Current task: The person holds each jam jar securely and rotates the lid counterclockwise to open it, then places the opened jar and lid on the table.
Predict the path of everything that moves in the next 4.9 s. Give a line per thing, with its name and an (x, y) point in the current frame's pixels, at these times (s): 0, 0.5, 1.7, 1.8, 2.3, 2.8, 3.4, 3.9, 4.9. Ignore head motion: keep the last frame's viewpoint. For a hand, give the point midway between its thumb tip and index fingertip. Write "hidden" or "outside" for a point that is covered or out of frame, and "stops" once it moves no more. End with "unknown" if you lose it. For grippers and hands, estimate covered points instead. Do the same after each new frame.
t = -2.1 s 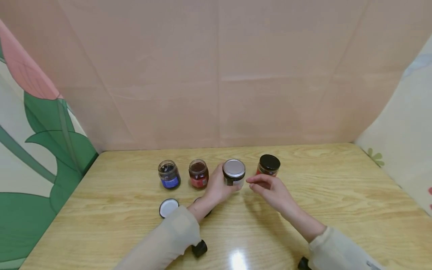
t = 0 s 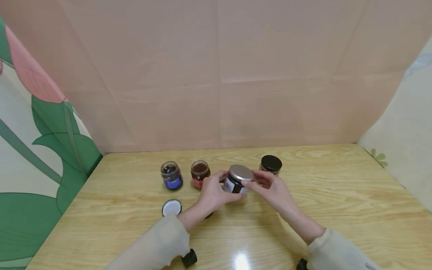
wide jam jar with white label: (236, 184) (237, 187) (236, 198) (237, 199) (237, 195) (237, 194) (237, 195) (238, 194) (234, 188)
silver jar lid: (241, 173) (244, 176) (241, 183) (240, 184) (240, 182) (241, 182) (243, 184) (245, 175) (258, 176)
left hand: (247, 184) (249, 188) (246, 195) (245, 197) (245, 194) (247, 194) (246, 196) (246, 196) (244, 190)
right hand: (256, 177) (251, 177) (247, 184) (247, 186) (245, 181) (246, 183) (247, 183) (253, 175) (267, 171)

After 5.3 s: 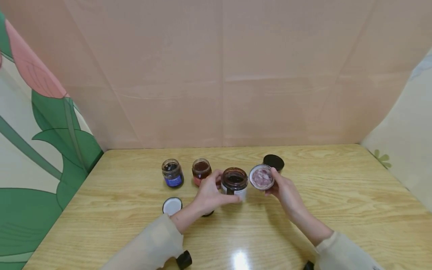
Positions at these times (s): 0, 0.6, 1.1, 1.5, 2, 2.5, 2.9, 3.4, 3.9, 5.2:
silver jar lid: (262, 177) (262, 182) (261, 191) (255, 197) (250, 202) (244, 202) (240, 204) (244, 203) stops
left hand: (244, 187) (243, 182) (244, 181) (244, 180) (244, 180) (243, 178) (242, 175) (245, 171) (257, 166) (278, 168)
right hand: (274, 171) (276, 178) (275, 183) (267, 190) (261, 195) (263, 197) (263, 199) (267, 197) (280, 185) (302, 171)

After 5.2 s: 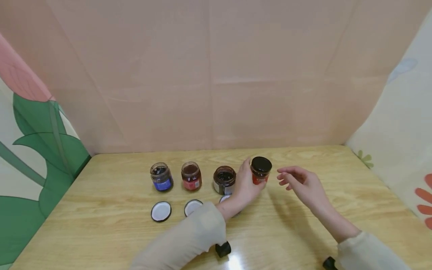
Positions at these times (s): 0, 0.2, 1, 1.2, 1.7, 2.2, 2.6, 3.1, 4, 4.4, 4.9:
jam jar with bright red label: (260, 174) (260, 174) (261, 176) (262, 176) (266, 178) (263, 181) (261, 184) (259, 186) stops
black jar lid with white inside: (261, 164) (262, 165) (262, 166) (264, 167) (272, 166) (269, 168) (268, 170) (266, 173) (265, 173) (265, 172) (265, 170)
left hand: (266, 170) (266, 170) (269, 177) (271, 180) (279, 179) (276, 182) (275, 187) (271, 188) stops
right hand: (289, 172) (289, 172) (291, 173) (290, 172) (285, 168) (279, 170) (275, 171) (272, 175) (268, 174) (268, 172) (270, 168)

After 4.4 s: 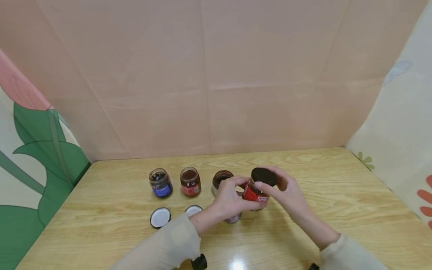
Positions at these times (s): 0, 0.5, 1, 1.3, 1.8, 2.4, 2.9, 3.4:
jam jar with bright red label: (257, 191) (257, 193) (256, 187) (254, 182) (256, 175) stops
black jar lid with white inside: (264, 176) (264, 174) (274, 174) (277, 176) (280, 183) (278, 198) (271, 205) (267, 206)
left hand: (271, 194) (270, 194) (267, 191) (267, 185) (266, 177) (271, 179) (270, 180) (267, 179)
right hand: (267, 176) (269, 172) (285, 169) (287, 170) (291, 179) (292, 191) (286, 200) (283, 201)

